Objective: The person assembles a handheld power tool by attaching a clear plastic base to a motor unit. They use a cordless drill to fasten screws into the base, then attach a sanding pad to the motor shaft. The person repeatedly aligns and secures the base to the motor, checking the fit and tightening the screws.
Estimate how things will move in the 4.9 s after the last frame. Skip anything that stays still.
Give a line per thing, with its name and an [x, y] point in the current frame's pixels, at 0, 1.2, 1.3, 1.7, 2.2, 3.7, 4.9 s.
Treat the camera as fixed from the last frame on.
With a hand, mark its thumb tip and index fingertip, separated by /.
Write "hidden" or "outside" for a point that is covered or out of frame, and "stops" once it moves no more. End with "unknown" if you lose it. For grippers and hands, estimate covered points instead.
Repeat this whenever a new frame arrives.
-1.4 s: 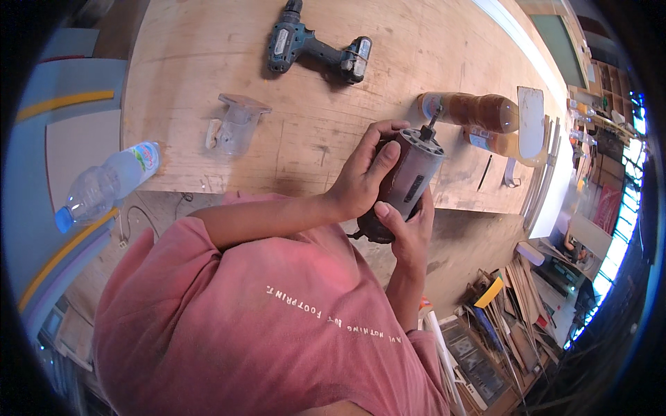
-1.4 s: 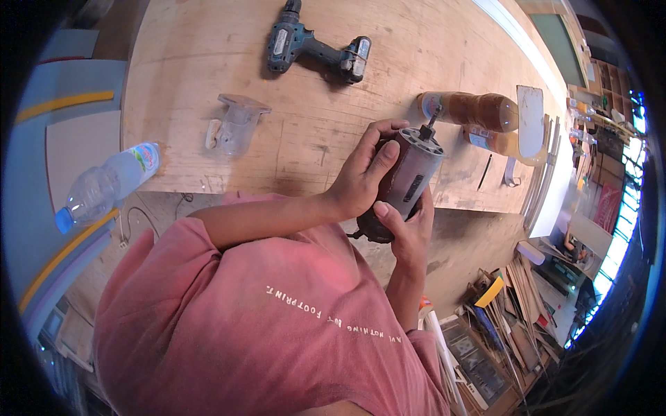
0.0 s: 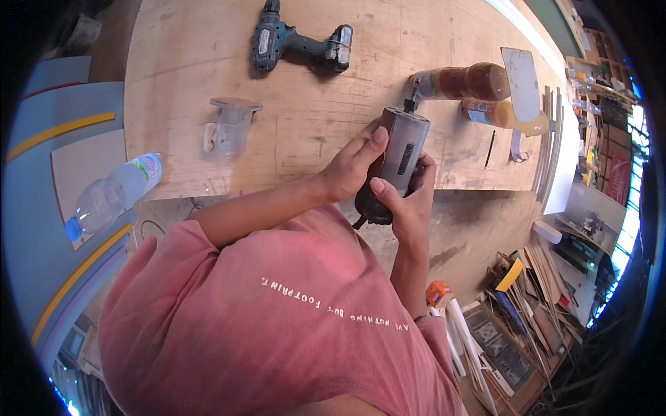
silver and teal trim router motor: [392, 166] [371, 158] [367, 158] [372, 168] [379, 168] stops
reddish-brown sandpaper piece: [381, 140] [402, 134] [398, 140] [407, 151] [410, 159] [405, 154] [399, 154]
left hand: [382, 124]/[405, 122] [358, 120]/[386, 130] [355, 121]/[382, 129] [363, 136]/[383, 138] [372, 142]/[388, 136] [381, 149]/[392, 132] [388, 139]/[397, 138]
right hand: [372, 180]/[410, 150] [374, 187]/[406, 157] [393, 183]/[418, 162] [418, 157]/[427, 151] [424, 159]/[425, 158] [411, 148]/[420, 139] [420, 131]/[392, 126]

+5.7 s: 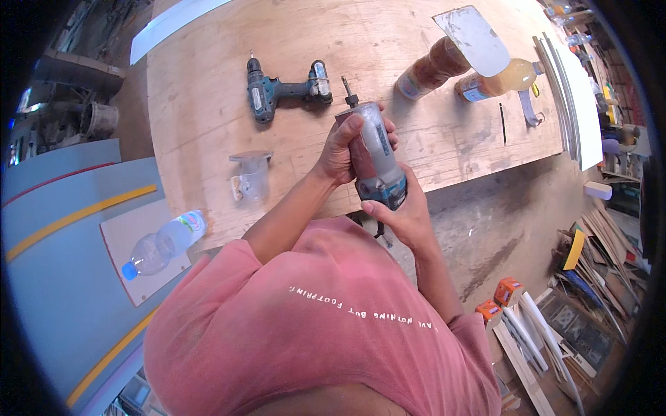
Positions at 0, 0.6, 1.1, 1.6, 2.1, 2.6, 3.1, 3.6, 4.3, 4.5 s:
silver and teal trim router motor: [374, 155] [386, 157] [411, 151] [445, 155] [441, 151] [455, 140] [419, 169] [384, 178] [242, 257] [240, 255]
clear plastic router base: [251, 177] [251, 177] [251, 177] [251, 177] [251, 177] [251, 177] [251, 177] [251, 177] [251, 177] [263, 164]
reddish-brown sandpaper piece: [357, 149] [377, 149] [398, 141] [439, 142] [427, 128] [449, 121] [405, 171] [364, 185] [232, 242] [237, 239]
left hand: [350, 115]/[383, 108] [379, 111]/[398, 111] [410, 119]/[413, 106] [452, 108]/[438, 105] [460, 146]/[438, 124] [339, 128]/[352, 110] [404, 141]/[396, 117] [365, 216]/[334, 147] [244, 246]/[223, 235] [248, 251]/[226, 231]
right hand: [367, 204]/[389, 165] [375, 202]/[395, 167] [408, 199]/[419, 164] [464, 192]/[440, 166] [473, 181]/[436, 169] [476, 177]/[439, 154] [427, 206]/[423, 158] [395, 221]/[399, 167] [270, 183]/[281, 148] [251, 150]/[281, 124]

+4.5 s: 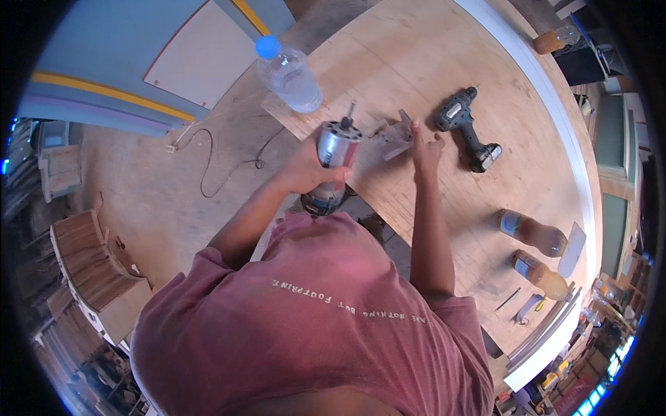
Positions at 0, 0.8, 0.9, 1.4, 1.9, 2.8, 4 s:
silver and teal trim router motor: [332, 167] [363, 211] [380, 224] [400, 231] [401, 240] [399, 240] [378, 217]
clear plastic router base: [394, 137] [447, 164] [458, 173] [456, 185] [456, 188] [452, 194] [455, 204]
reddish-brown sandpaper piece: [349, 156] [387, 203] [404, 217] [427, 222] [431, 230] [427, 233] [388, 210]
left hand: [349, 175]/[343, 139] [383, 223]/[390, 194] [398, 238]/[404, 207] [428, 245]/[424, 204] [433, 253]/[425, 198] [429, 255]/[423, 199] [414, 186]/[397, 178]
right hand: [409, 123]/[432, 135] [485, 160]/[464, 144] [496, 167]/[473, 152] [492, 175]/[472, 153] [489, 184]/[473, 157] [478, 183]/[462, 155] [465, 192]/[471, 174]

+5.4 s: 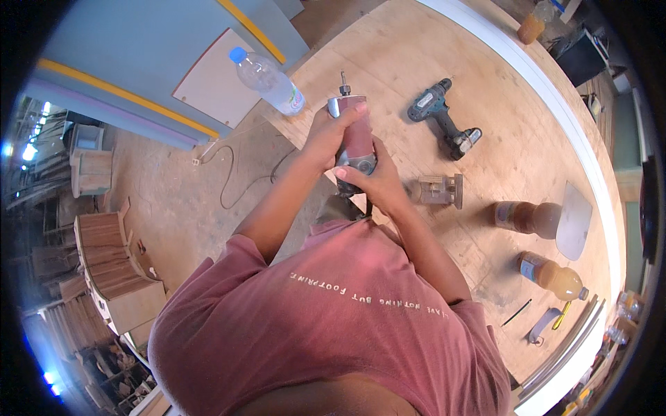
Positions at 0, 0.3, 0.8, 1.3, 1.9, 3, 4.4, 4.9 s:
silver and teal trim router motor: [354, 144] [372, 127] [371, 127] [359, 147] [332, 145] [348, 215] [350, 218] [354, 220]
clear plastic router base: [438, 190] [438, 190] [438, 190] [438, 190] [438, 190] [437, 170] [421, 175] [425, 180]
reddish-brown sandpaper piece: [357, 128] [373, 119] [376, 120] [367, 128] [349, 129] [371, 219] [372, 224] [383, 224]
left hand: [361, 106]/[362, 106] [345, 95]/[326, 76] [347, 69]/[357, 75] [326, 134]/[393, 130] [317, 111]/[351, 135] [358, 176]/[376, 215] [366, 180]/[378, 218] [374, 179]/[384, 185]
right hand: [345, 168]/[365, 136] [351, 165]/[387, 124] [353, 159]/[397, 120] [363, 169]/[371, 143] [451, 217]/[472, 168] [456, 192]/[449, 130] [438, 207]/[435, 135] [440, 209]/[438, 139]

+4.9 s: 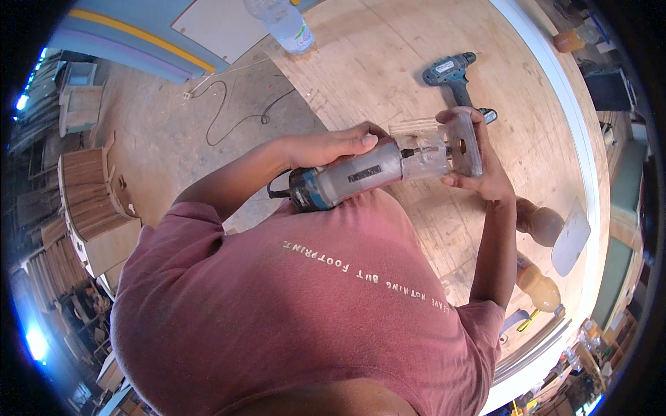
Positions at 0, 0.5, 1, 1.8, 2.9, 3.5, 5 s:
clear plastic router base: [436, 148] [433, 152] [432, 148] [424, 161] [424, 151] [406, 146] [401, 153]
reddish-brown sandpaper piece: [378, 185] [370, 189] [371, 185] [370, 185] [367, 181] [362, 177] [365, 185]
left hand: [379, 134]/[385, 143] [381, 145]/[383, 146] [379, 150]/[387, 138] [376, 156]/[380, 148] [371, 176]/[387, 142] [367, 168]/[367, 130] [359, 186]/[381, 140]
right hand: [444, 183]/[456, 108] [440, 190]/[449, 116] [444, 180]/[444, 114] [438, 178]/[436, 133] [490, 132]/[450, 115] [456, 121]/[418, 113] [469, 123]/[412, 106]

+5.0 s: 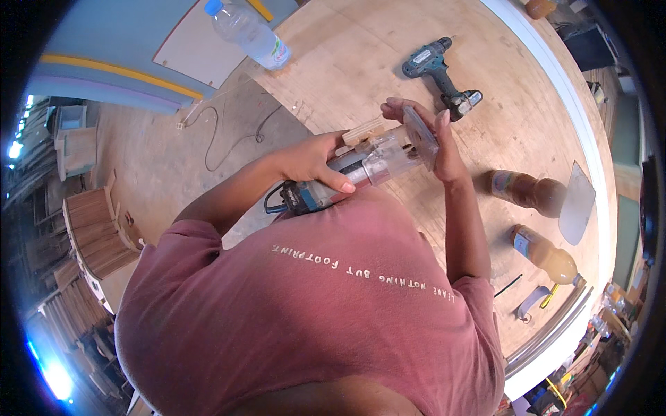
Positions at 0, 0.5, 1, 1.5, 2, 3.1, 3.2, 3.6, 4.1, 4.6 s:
clear plastic router base: [391, 149] [389, 147] [392, 147] [381, 148] [381, 142] [377, 154] [374, 155] [376, 158] [375, 159] [372, 162]
left hand: [354, 188]/[371, 139] [357, 189]/[372, 140] [357, 190]/[370, 142] [358, 187]/[368, 138] [346, 180]/[359, 128] [332, 184]/[348, 129] [334, 189]/[350, 134] [338, 195]/[352, 145] stops
right hand: [453, 107]/[396, 100] [453, 113]/[392, 100] [482, 102]/[425, 80] [443, 113]/[389, 100] [456, 116]/[409, 97] [456, 109]/[404, 97] [484, 105]/[431, 84] [459, 118]/[406, 103] [468, 124]/[416, 99] [496, 112]/[446, 84]

